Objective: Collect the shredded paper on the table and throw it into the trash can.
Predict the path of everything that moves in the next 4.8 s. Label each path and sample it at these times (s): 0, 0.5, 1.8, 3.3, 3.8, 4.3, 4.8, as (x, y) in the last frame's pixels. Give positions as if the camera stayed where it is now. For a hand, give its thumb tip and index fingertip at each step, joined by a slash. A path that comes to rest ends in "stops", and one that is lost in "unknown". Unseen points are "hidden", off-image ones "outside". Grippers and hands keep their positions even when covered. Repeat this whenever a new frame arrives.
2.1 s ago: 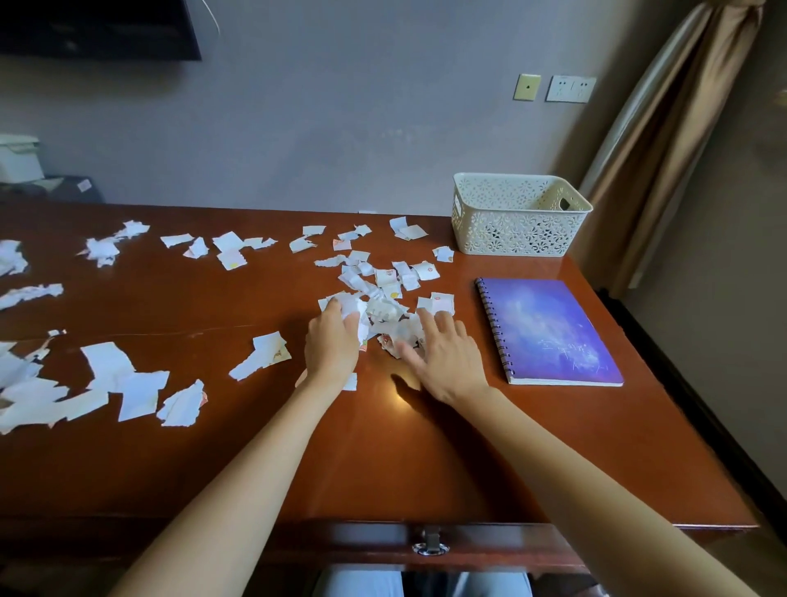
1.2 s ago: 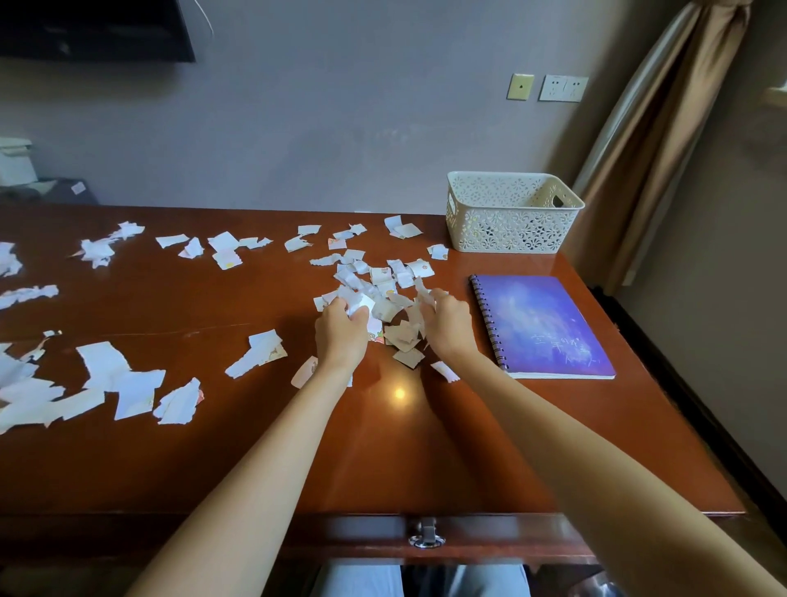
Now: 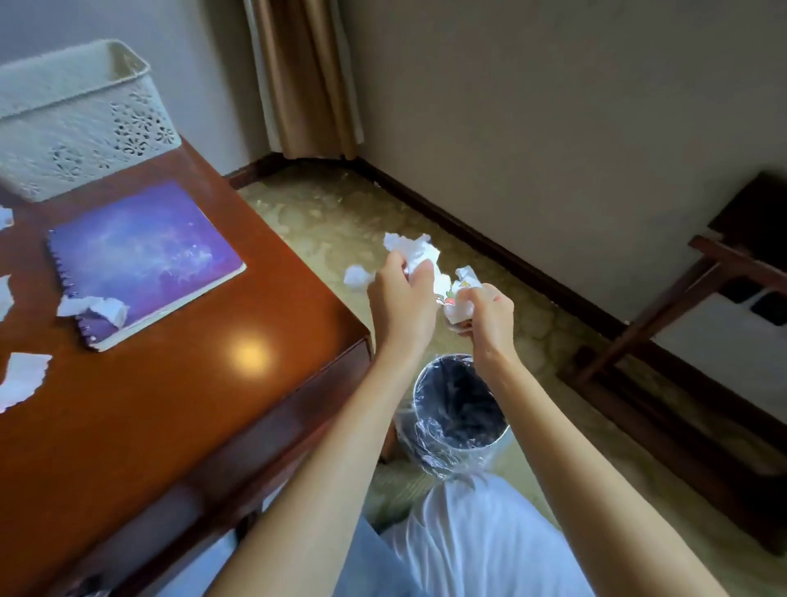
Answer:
bunch of white paper scraps: (417, 257) (461, 345) hidden hidden hidden hidden hidden
bunch of white paper scraps: (461, 297) (484, 368) hidden hidden hidden hidden hidden
left hand: (419, 264)/(415, 285) (458, 352)/(460, 355) (457, 370)/(467, 363) outside outside outside outside
right hand: (459, 301)/(466, 304) (490, 365)/(488, 367) (501, 385)/(497, 391) (4, 359)/(18, 353) outside outside outside

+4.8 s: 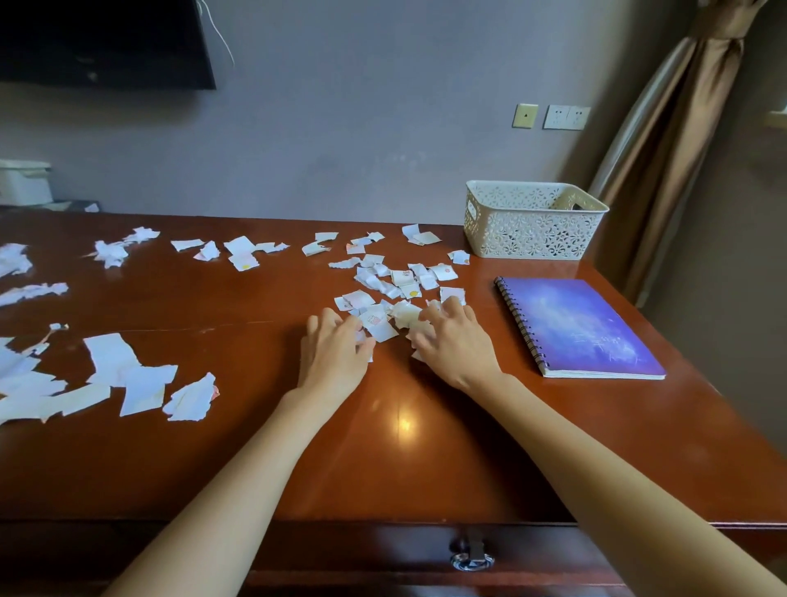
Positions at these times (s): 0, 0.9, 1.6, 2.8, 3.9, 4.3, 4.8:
bunch of white paper scraps: (357, 336) (351, 321) (537, 283) outside hidden hidden hidden
bunch of white paper scraps: (422, 331) (447, 340) (592, 330) outside hidden hidden hidden
left hand: (372, 326)/(356, 309) (352, 338)/(355, 307) (527, 278)/(513, 303) outside outside outside (513, 351)/(527, 344)
right hand: (414, 324)/(420, 311) (462, 332)/(452, 322) (604, 308)/(628, 335) outside outside outside (598, 373)/(574, 356)

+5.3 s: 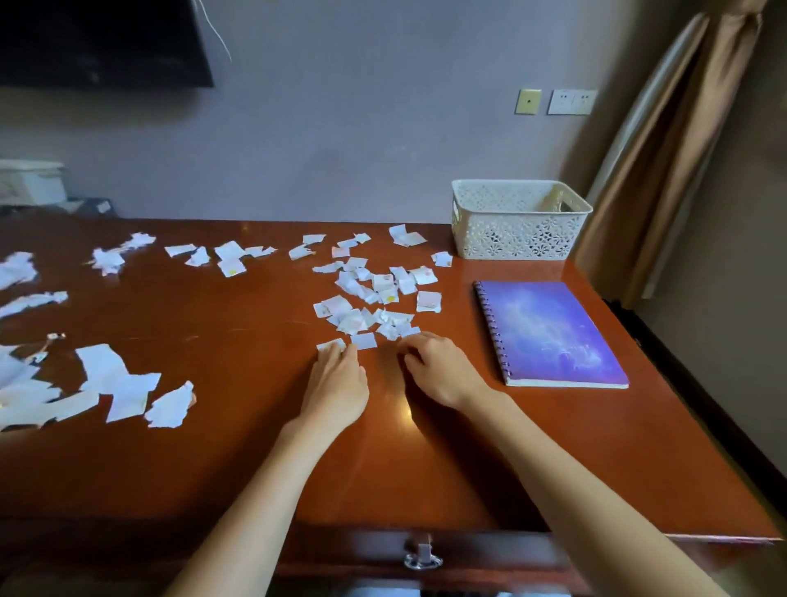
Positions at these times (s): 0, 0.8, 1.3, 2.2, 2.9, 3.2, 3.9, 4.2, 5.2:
bunch of white paper scraps: hidden hidden hidden hidden (366, 377) (359, 377) (364, 364) (366, 358) (369, 342)
bunch of white paper scraps: hidden hidden hidden hidden (430, 388) (430, 397) (412, 390) (412, 385) (434, 354)
left hand: (357, 357)/(348, 333) (343, 239)/(334, 228) (363, 264)/(371, 260) (379, 267)/(384, 263) (348, 334)/(356, 331) (362, 372)/(355, 334) (374, 367)/(361, 342) (382, 364)/(355, 342) (370, 344)/(358, 315)
right hand: (411, 351)/(398, 344) (386, 228)/(391, 220) (394, 261)/(379, 253) (422, 265)/(430, 259) (420, 333)/(410, 323) (425, 372)/(429, 336) (421, 380)/(422, 353) (409, 375)/(436, 363) (445, 331)/(451, 348)

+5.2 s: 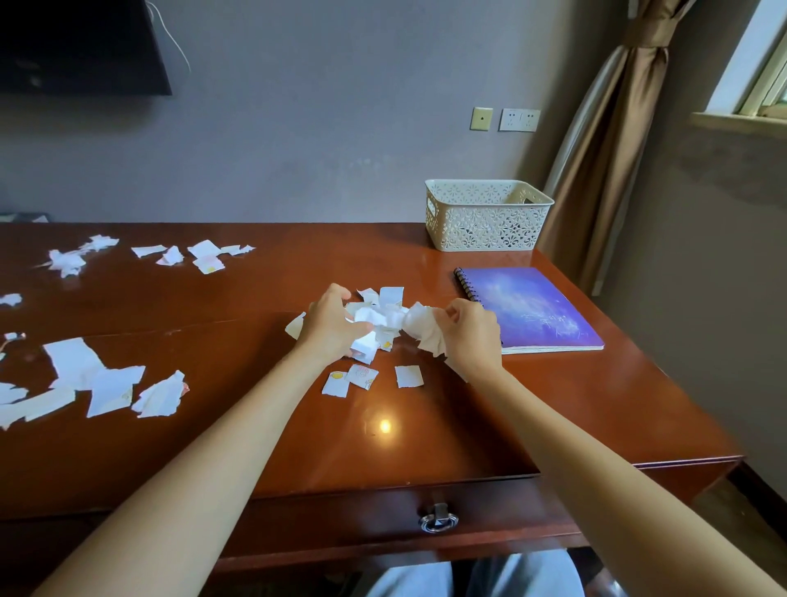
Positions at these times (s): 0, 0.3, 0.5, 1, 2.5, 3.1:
bunch of white paper scraps: (365, 322) (371, 321) (382, 304) (514, 303) outside hidden
bunch of white paper scraps: (429, 330) (441, 328) (458, 328) (560, 333) outside hidden
left hand: (368, 323)/(352, 298) (365, 308)/(361, 309) (366, 300)/(363, 315) (510, 290)/(508, 298) outside (709, 576)/(741, 570)
right hand: (439, 306)/(445, 323) (455, 307)/(448, 316) (472, 305)/(465, 315) (570, 313)/(565, 325) outside outside

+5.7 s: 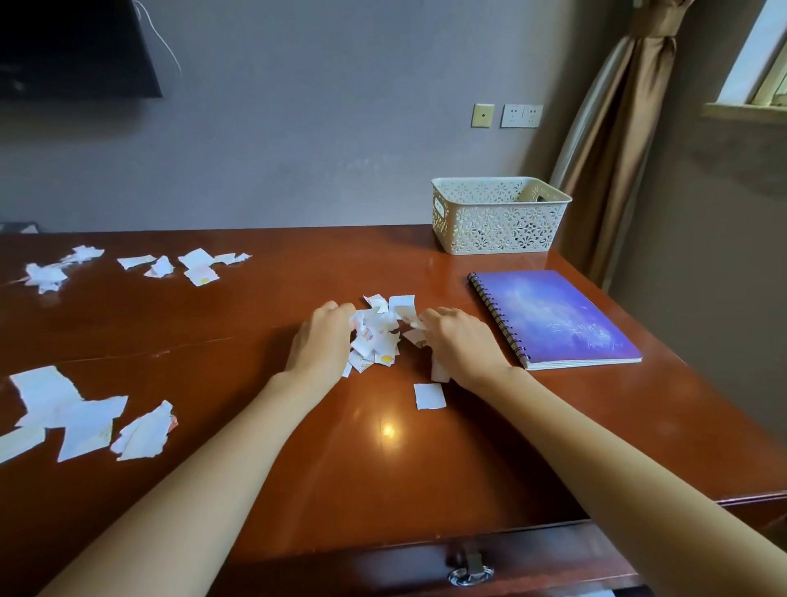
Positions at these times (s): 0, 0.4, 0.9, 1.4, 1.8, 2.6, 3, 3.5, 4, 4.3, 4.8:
bunch of white paper scraps: (369, 332) (378, 335) (381, 323) (388, 311) (433, 286) outside outside outside outside outside hidden
bunch of white paper scraps: (428, 342) (441, 348) (433, 342) (463, 320) (510, 315) outside outside outside hidden hidden hidden
left hand: (336, 318)/(343, 322) (341, 332)/(366, 303) (385, 334)/(372, 321) (376, 302)/(373, 301) (409, 282)/(425, 308) outside outside outside outside outside (778, 347)/(776, 333)
right hand: (437, 343)/(431, 330) (462, 340)/(446, 330) (428, 342)/(432, 330) (474, 324)/(486, 339) (515, 314)/(509, 322) outside outside outside outside outside outside

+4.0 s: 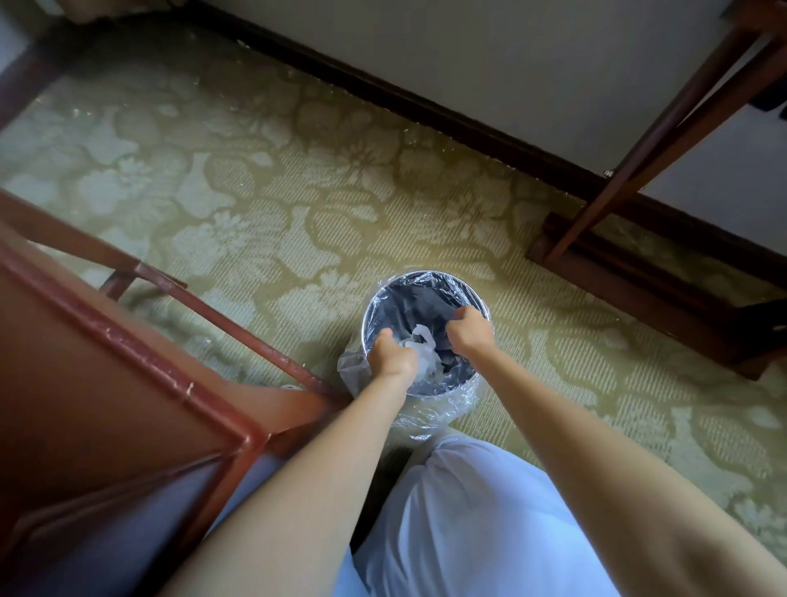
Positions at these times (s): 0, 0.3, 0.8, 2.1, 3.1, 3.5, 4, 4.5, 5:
left hand: (399, 354)/(387, 327) (402, 288)/(407, 263) unknown
right hand: (458, 329)/(450, 321) (474, 267)/(465, 265) unknown

